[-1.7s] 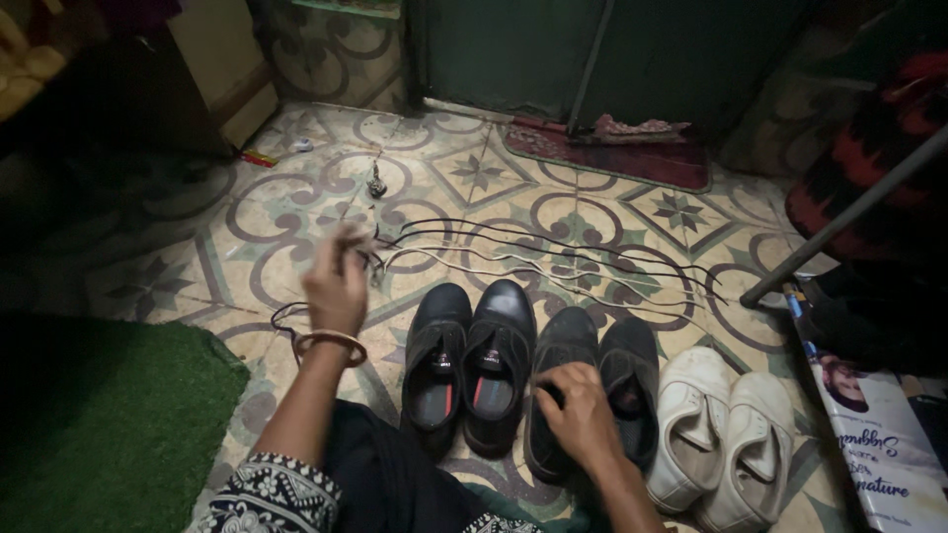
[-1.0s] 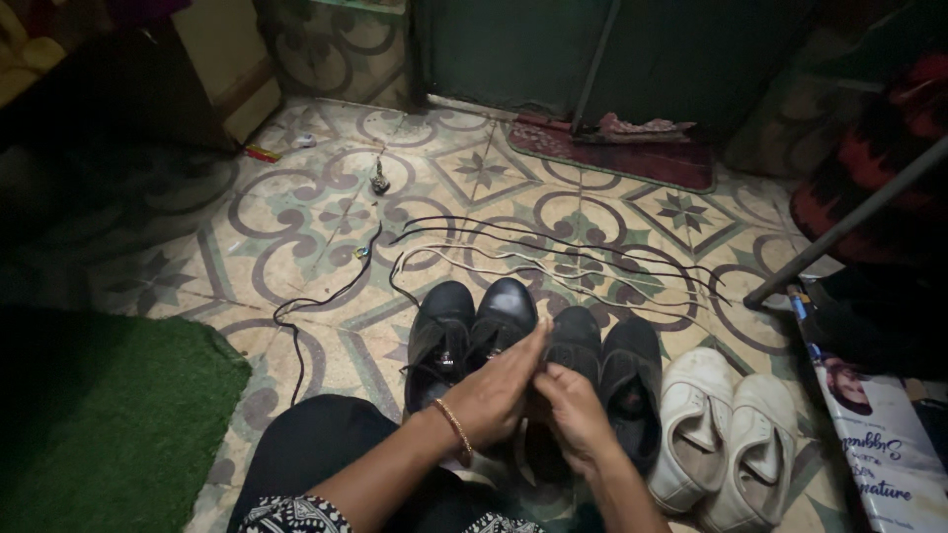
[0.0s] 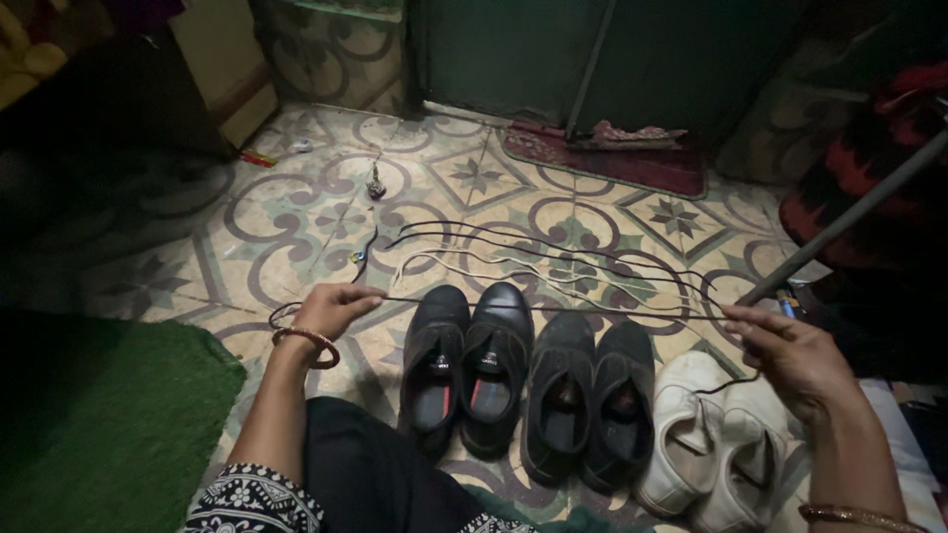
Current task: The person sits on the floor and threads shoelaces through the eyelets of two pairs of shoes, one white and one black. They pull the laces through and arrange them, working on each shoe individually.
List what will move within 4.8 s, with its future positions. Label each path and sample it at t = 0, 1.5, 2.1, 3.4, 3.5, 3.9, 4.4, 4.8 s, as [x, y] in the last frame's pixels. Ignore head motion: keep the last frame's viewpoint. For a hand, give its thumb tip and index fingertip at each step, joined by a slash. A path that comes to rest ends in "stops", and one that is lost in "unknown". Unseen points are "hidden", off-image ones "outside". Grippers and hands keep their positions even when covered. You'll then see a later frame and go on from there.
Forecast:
black shoelace: [555, 309] [499, 361] [520, 356] [534, 338] [533, 340] [528, 347] [485, 299] [409, 293]
left hand: [377, 302]/[381, 296] [499, 338]/[494, 335] [515, 348]/[516, 334] [528, 353]/[530, 343] [527, 353]/[530, 342] [523, 350]/[524, 345] [385, 237]/[404, 236] [297, 220]/[309, 221]
right hand: [745, 331]/[731, 319] [517, 382]/[498, 368] [531, 355]/[516, 357] [548, 340]/[540, 336] [545, 344]/[539, 340] [537, 350]/[534, 344] [570, 346]/[558, 354] [567, 380]/[561, 386]

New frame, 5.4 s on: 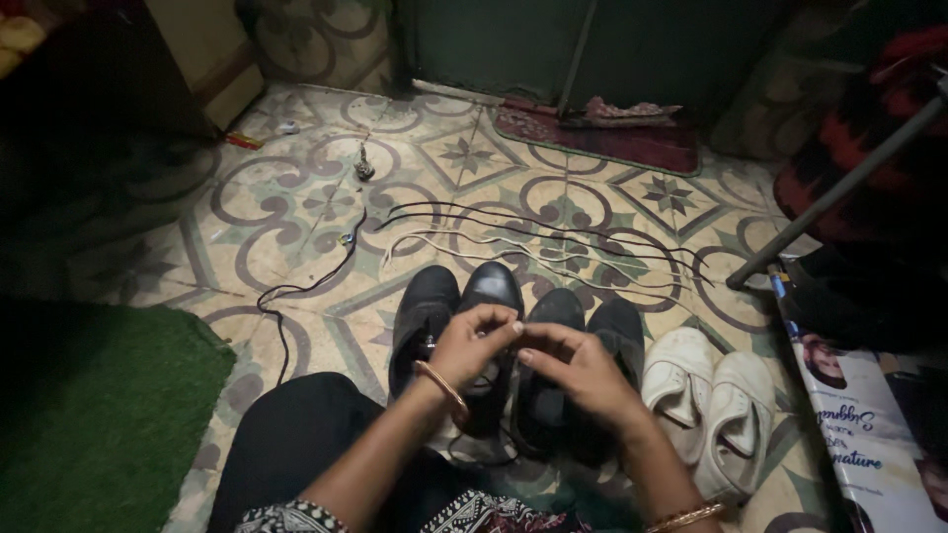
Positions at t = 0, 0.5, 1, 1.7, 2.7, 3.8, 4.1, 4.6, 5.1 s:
black shoelace: [515, 338] [523, 337] [526, 338] [509, 395] [511, 313] [509, 310] [508, 308] [512, 310] [484, 295]
black shoe with shiny toe: [487, 318] [487, 318] [487, 318] [478, 343] [491, 315] [493, 319] [495, 320] [493, 318] [485, 339]
left hand: [518, 324]/[519, 320] [522, 338]/[515, 333] [529, 349]/[526, 344] [471, 353]/[470, 339] [503, 324]/[508, 328] [497, 316]/[508, 323] [504, 312]/[514, 328] [497, 315]/[496, 330] [471, 289]/[462, 276]
right hand: [528, 359]/[519, 335] [536, 333]/[527, 325] [535, 334]/[529, 328] [529, 331]/[523, 324] [515, 306]/[516, 302] [515, 300]/[518, 301] [510, 307]/[512, 302] [514, 318]/[513, 298] [496, 312]/[491, 291]

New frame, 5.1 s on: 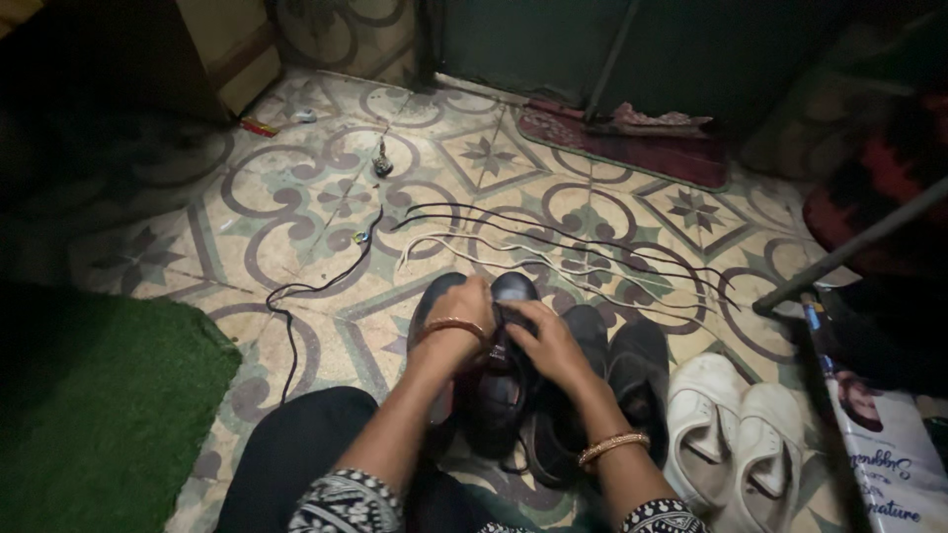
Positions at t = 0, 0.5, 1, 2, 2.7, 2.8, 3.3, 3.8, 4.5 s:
black shoelace: [499, 311] [520, 294] [541, 269] [546, 289] [550, 261] [552, 260] [552, 264] [565, 250] [563, 250]
left hand: [487, 304]/[478, 288] [471, 381]/[480, 359] [504, 400]/[501, 379] [528, 268]/[566, 236] [599, 171]/[595, 153] [605, 170]/[603, 154] [614, 149]/[609, 134] [615, 131]/[616, 109] [612, 145]/[612, 135]
right hand: [511, 330]/[506, 306] [534, 266]/[521, 265] [592, 201]/[569, 202] [572, 193]/[554, 195] [595, 172]/[584, 157] [599, 170]/[588, 156] [611, 171]/[598, 151] [630, 149]/[615, 139] [645, 133]/[628, 130]

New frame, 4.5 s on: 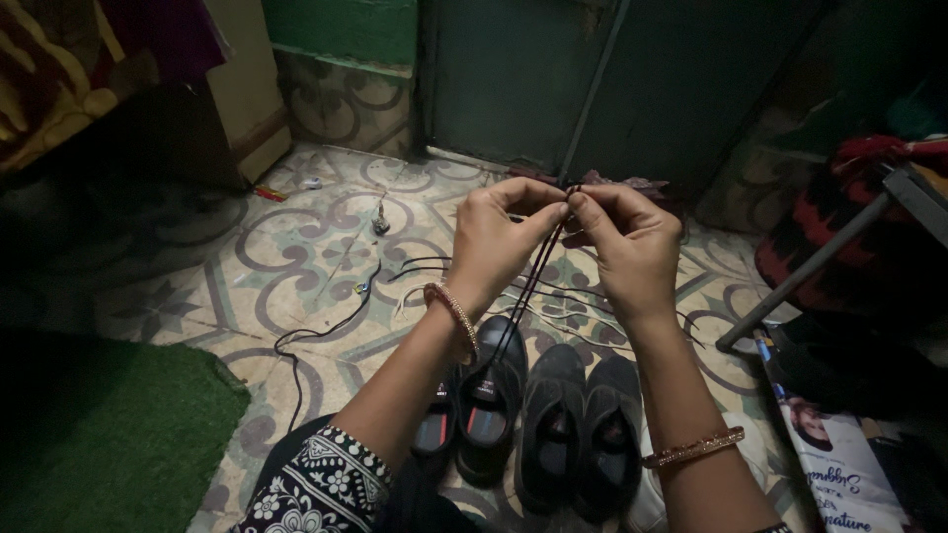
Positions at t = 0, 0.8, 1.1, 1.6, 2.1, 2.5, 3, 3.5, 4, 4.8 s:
black shoelace: [532, 281] [532, 294] [529, 303] [542, 332] [518, 338] [518, 348] [488, 365] stops
left hand: [560, 208]/[561, 201] [556, 232]/[557, 226] [539, 259]/[538, 254] [539, 283]/[540, 278] [526, 307]/[529, 301] [487, 356]/[481, 333] [478, 367]/[476, 356] [475, 364]/[478, 354] [476, 369]/[480, 354] [482, 350]/[480, 349]
right hand: [580, 199]/[570, 197] [573, 224]/[566, 220] [614, 253]/[604, 251] [611, 371]/[615, 359] [526, 317]/[519, 302] [531, 319]/[526, 310] [497, 368]/[498, 362] [490, 364]/[495, 362] [491, 364]/[497, 362] [490, 368]/[490, 364]

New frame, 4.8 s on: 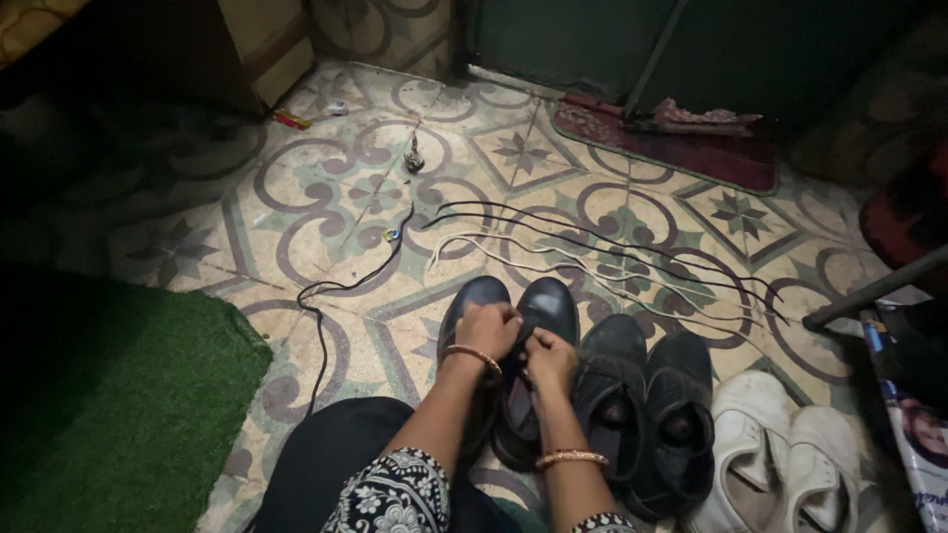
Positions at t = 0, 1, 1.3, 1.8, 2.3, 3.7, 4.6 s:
black shoelace: [523, 335] [526, 326] [509, 300] [470, 292] [487, 318] [626, 349] [639, 312]
black shoe with shiny toe: [530, 366] [531, 375] [527, 390] stops
left hand: [520, 320]/[517, 317] [508, 283]/[502, 280] [476, 249]/[471, 247] [387, 235]/[386, 232] [349, 238]/[352, 234] [601, 253]/[600, 247] [668, 201]/[658, 195]
right hand: [527, 336]/[526, 330] [551, 339]/[553, 330] [572, 357]/[584, 338] [592, 348]/[599, 345] [641, 362]/[649, 359] [712, 299]/[701, 274] [700, 230]/[698, 195]

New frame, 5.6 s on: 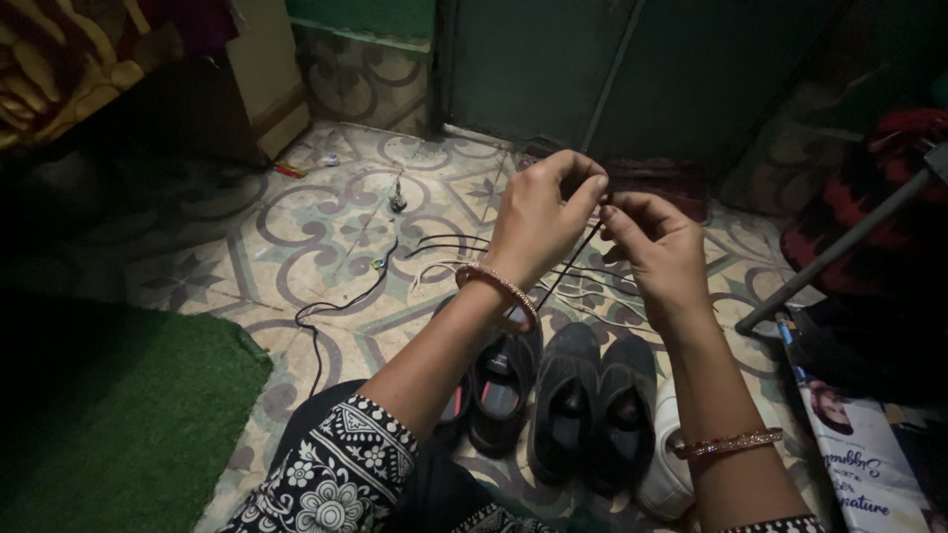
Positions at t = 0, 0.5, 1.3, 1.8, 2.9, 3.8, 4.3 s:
black shoelace: [570, 262] [552, 285] [561, 276] [524, 271] [503, 348] [530, 302] [514, 314]
black shoe with shiny toe: [502, 379] [502, 379] [502, 379] [502, 379] [503, 359] stops
left hand: [599, 177]/[596, 180] [611, 184]/[608, 182] [613, 181]/[609, 180] [545, 180]/[543, 182] [486, 346]/[475, 327] [492, 355]/[486, 333] [490, 354]/[483, 332]
right hand: [607, 209]/[603, 201] [613, 202]/[608, 199] [614, 198]/[604, 197] [660, 219]/[650, 217] [515, 347]/[517, 345] [573, 253]/[572, 245] [536, 280]/[531, 272]

